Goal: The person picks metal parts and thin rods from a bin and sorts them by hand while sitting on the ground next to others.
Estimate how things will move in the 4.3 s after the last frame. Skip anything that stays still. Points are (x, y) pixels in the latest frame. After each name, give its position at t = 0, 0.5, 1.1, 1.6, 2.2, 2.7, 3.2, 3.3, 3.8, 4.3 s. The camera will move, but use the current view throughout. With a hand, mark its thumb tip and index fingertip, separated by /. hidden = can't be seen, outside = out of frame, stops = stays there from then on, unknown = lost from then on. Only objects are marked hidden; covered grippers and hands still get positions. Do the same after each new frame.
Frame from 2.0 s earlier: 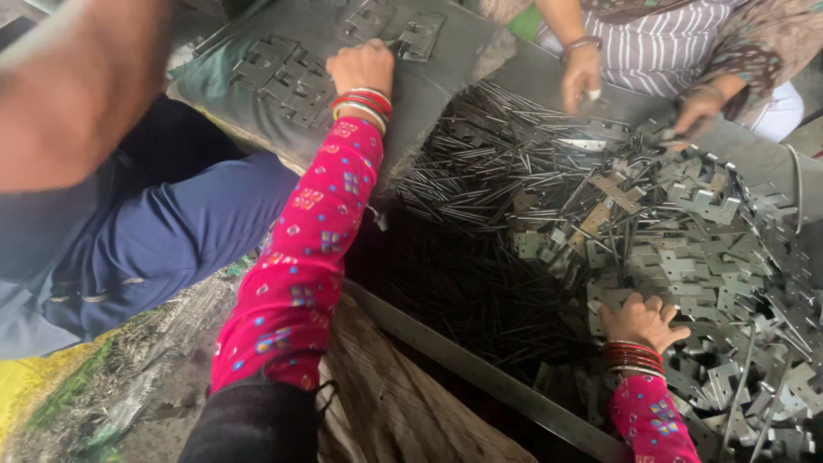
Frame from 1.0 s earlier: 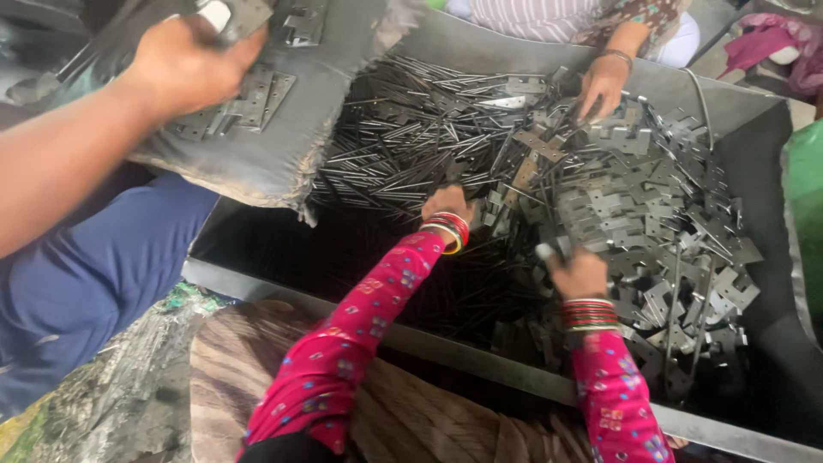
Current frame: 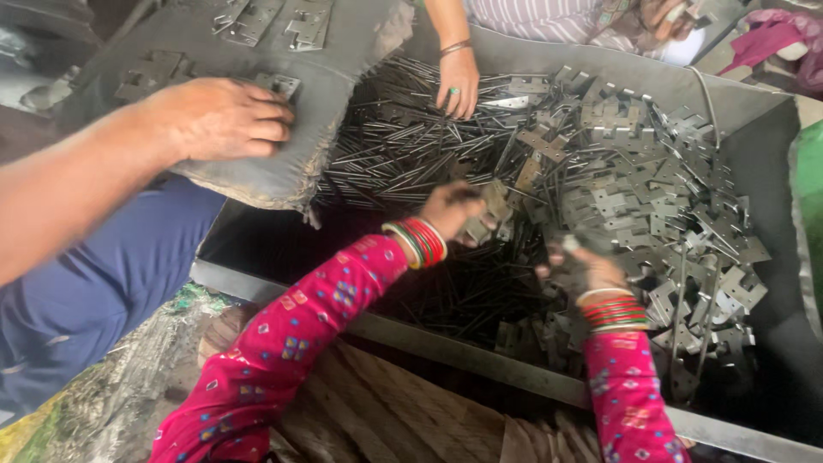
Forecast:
notched steel hinge plate: (485, 213) (462, 145) (262, 98) (262, 98) (262, 98) (262, 98) hidden hidden hidden hidden
notched steel hinge plate: hidden hidden hidden (496, 211) (471, 180) (469, 180) (479, 200) (401, 131) (258, 103) (258, 103)
notched steel hinge plate: hidden hidden hidden (690, 246) (511, 252) (597, 266) hidden hidden hidden hidden
notched steel hinge plate: hidden hidden hidden hidden hidden hidden hidden hidden (552, 249) (694, 207)
left hand: (484, 204)/(486, 202) (443, 168)/(445, 145) (390, 128)/(382, 98) (476, 241)/(484, 228) (450, 176)/(451, 159) (445, 150)/(470, 171) (458, 206)/(460, 190) (402, 158)/(401, 145) (381, 115)/(361, 87) (491, 222)/(490, 218)
right hand: (572, 237)/(559, 237) (573, 251)/(582, 234) (624, 236)/(633, 231) (684, 259)/(672, 247) (504, 262)/(510, 248) (614, 235)/(596, 234) (512, 252)/(510, 236) (534, 267)/(545, 242) (564, 265)/(560, 244) (701, 254)/(693, 241)

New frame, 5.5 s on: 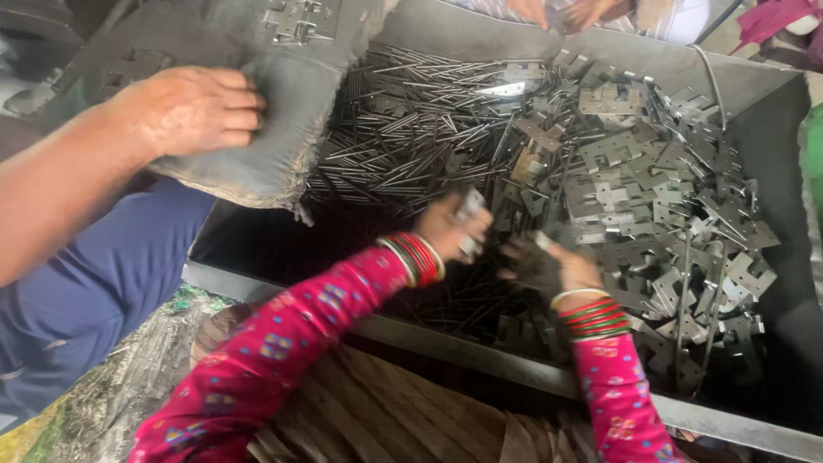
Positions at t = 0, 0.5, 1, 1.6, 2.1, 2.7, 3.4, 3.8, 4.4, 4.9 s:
notched steel hinge plate: (471, 216) (362, 94) (241, 114) (241, 114) (241, 114) hidden hidden hidden hidden hidden
notched steel hinge plate: hidden hidden hidden (554, 245) (569, 234) (577, 249) (579, 255) (578, 256) (568, 255) (527, 258)
left hand: (485, 220)/(479, 209) (353, 131)/(357, 115) (406, 157)/(402, 126) (459, 185)/(459, 183) (448, 205)/(450, 202) (413, 219)/(412, 218) (429, 228)/(432, 221) (431, 236)/(442, 223) (474, 223)/(472, 207) (489, 220)/(476, 199)
right hand: (546, 239)/(526, 239) (510, 267)/(531, 252) (508, 266)/(530, 239) (576, 231)/(583, 227) (571, 231)/(563, 225) (580, 235)/(587, 237) (584, 233)/(571, 234) (577, 234)/(571, 231) (572, 235)/(556, 230) (544, 239)/(528, 235)

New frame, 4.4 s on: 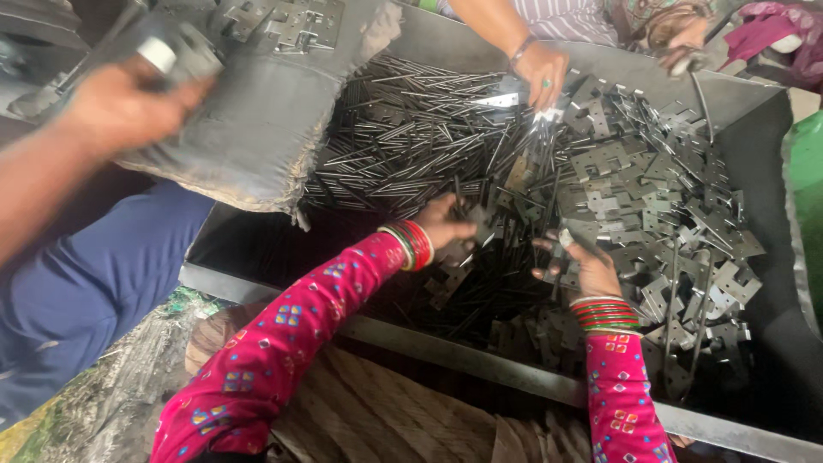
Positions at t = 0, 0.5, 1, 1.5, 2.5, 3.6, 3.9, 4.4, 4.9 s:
notched steel hinge plate: (563, 260) (524, 262) hidden hidden hidden hidden hidden hidden hidden
notched steel hinge plate: (473, 224) (479, 216) (495, 221) (278, 75) hidden hidden hidden hidden hidden
brassy hinge plate: (445, 284) (445, 284) (445, 284) (445, 284) hidden (498, 224) (490, 207) (221, 95) (205, 117)
notched steel hinge plate: hidden hidden hidden hidden (668, 265) (527, 276) hidden hidden hidden
left hand: (471, 228)/(470, 212) (487, 224)/(474, 203) (482, 234)/(477, 213) (281, 94)/(276, 85) (459, 281)/(459, 275) (499, 246)/(493, 224) (475, 216)/(477, 204) (217, 98)/(198, 77) (384, 300)/(380, 287)
right hand: (568, 240)/(552, 235) (540, 244)/(524, 240) (559, 265)/(583, 257) (586, 274)/(604, 260) (671, 272)/(653, 248) (548, 251)/(523, 251) (501, 284)/(519, 278) (517, 336)/(513, 306) (559, 269)/(568, 263)

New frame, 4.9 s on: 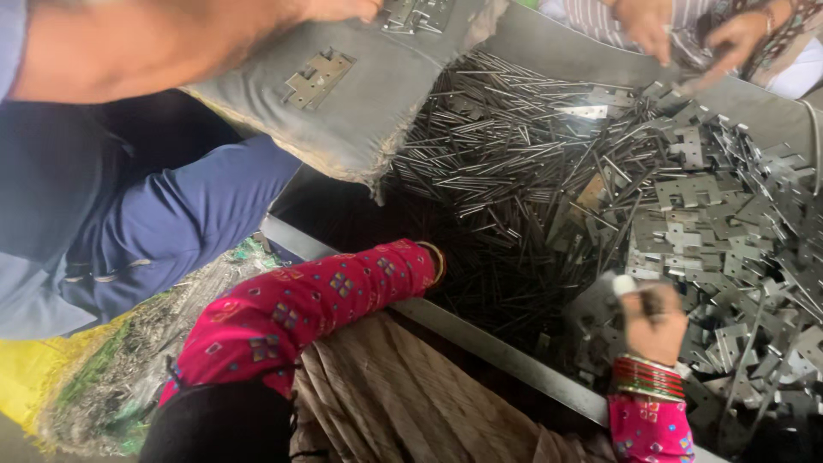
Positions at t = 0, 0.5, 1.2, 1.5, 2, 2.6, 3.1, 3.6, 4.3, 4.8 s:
notched steel hinge plate: (598, 304) (693, 305) (648, 310) (665, 298) (668, 306) (629, 297) (585, 286) (560, 263) (549, 282) hidden
notched steel hinge plate: hidden hidden hidden hidden hidden hidden (535, 167) (506, 182) (539, 269) (376, 76)
left hand: (435, 285)/(433, 272) (440, 246)/(444, 235) (376, 228)/(376, 218) (396, 184)/(394, 175) (393, 150)/(389, 141) (399, 145)/(395, 137) (523, 143)/(523, 140) (486, 175)/(485, 153) (533, 282)/(536, 260) (378, 94)/(378, 88)
right hand: (625, 293)/(636, 289) (716, 309)/(713, 298) (661, 304)/(661, 297) (662, 304)/(664, 286) (662, 309)/(666, 279) (615, 297)/(609, 292) (567, 284)/(584, 279) (551, 273)/(566, 267) (569, 284)/(552, 280) (689, 365)/(737, 364)

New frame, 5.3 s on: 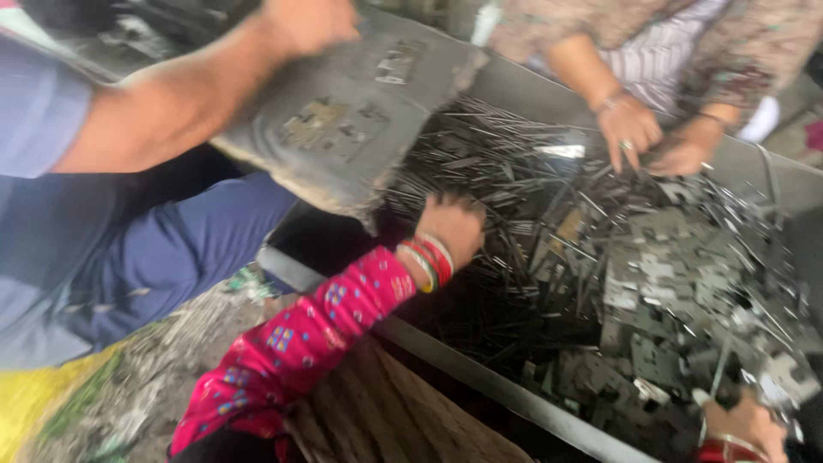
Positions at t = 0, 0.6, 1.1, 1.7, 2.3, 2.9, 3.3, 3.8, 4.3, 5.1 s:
long thin metal rod: (721, 364) outside (610, 232) (681, 377) (576, 215) (581, 322) (695, 322) (708, 322) hidden hidden
shiny notched hinge plate: hidden hidden hidden hidden hidden (512, 227) (525, 229) (520, 251) (568, 291) (379, 190)
left hand: (477, 236)/(471, 217) (493, 349)/(492, 334) (485, 336)/(480, 323) (482, 326)/(478, 315) (477, 324)/(470, 312) (487, 273)/(482, 271) (515, 239)/(531, 223) (514, 243)/(512, 237) (549, 279)/(554, 268) (366, 186)/(367, 176)
right hand: (692, 400)/(747, 397) outside (609, 254)/(630, 252) (718, 459)/(743, 401) (577, 256)/(609, 245) (616, 387)/(626, 327) (662, 377)/(706, 360) (704, 376)/(711, 360) (578, 424)/(589, 407) (544, 414)/(560, 396)

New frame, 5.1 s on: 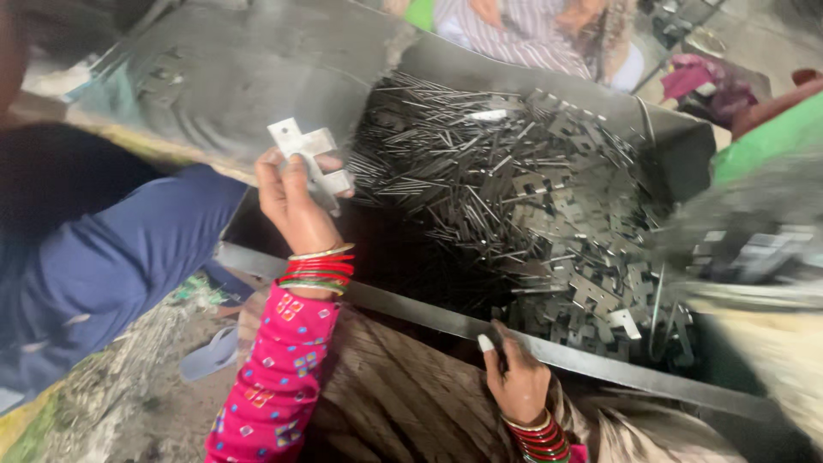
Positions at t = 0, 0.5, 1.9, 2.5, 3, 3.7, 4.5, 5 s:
shiny notched hinge plate: (310, 161) (315, 167) (440, 211) (454, 224) (453, 221) (273, 72) (289, 69) hidden
notched steel hinge plate: hidden hidden hidden (573, 244) (608, 272) hidden hidden hidden
notched steel hinge plate: hidden hidden hidden hidden hidden (577, 277) (689, 264) (644, 272)
notched steel hinge plate: hidden hidden hidden hidden hidden hidden (586, 292) (560, 294)
left hand: (293, 158)/(292, 148) (300, 160)/(304, 153) (429, 207)/(428, 202) (439, 225)/(438, 219) (442, 214)/(447, 212) (256, 103)/(252, 82) (589, 318)/(590, 312) (558, 307)/(554, 297)
right hand: (485, 343)/(495, 325) (486, 347)/(499, 329) (574, 256)/(595, 264) (566, 247)/(577, 239) (623, 252)/(610, 250) (570, 281)/(583, 274) (711, 262)/(715, 258) (637, 265)/(632, 264)

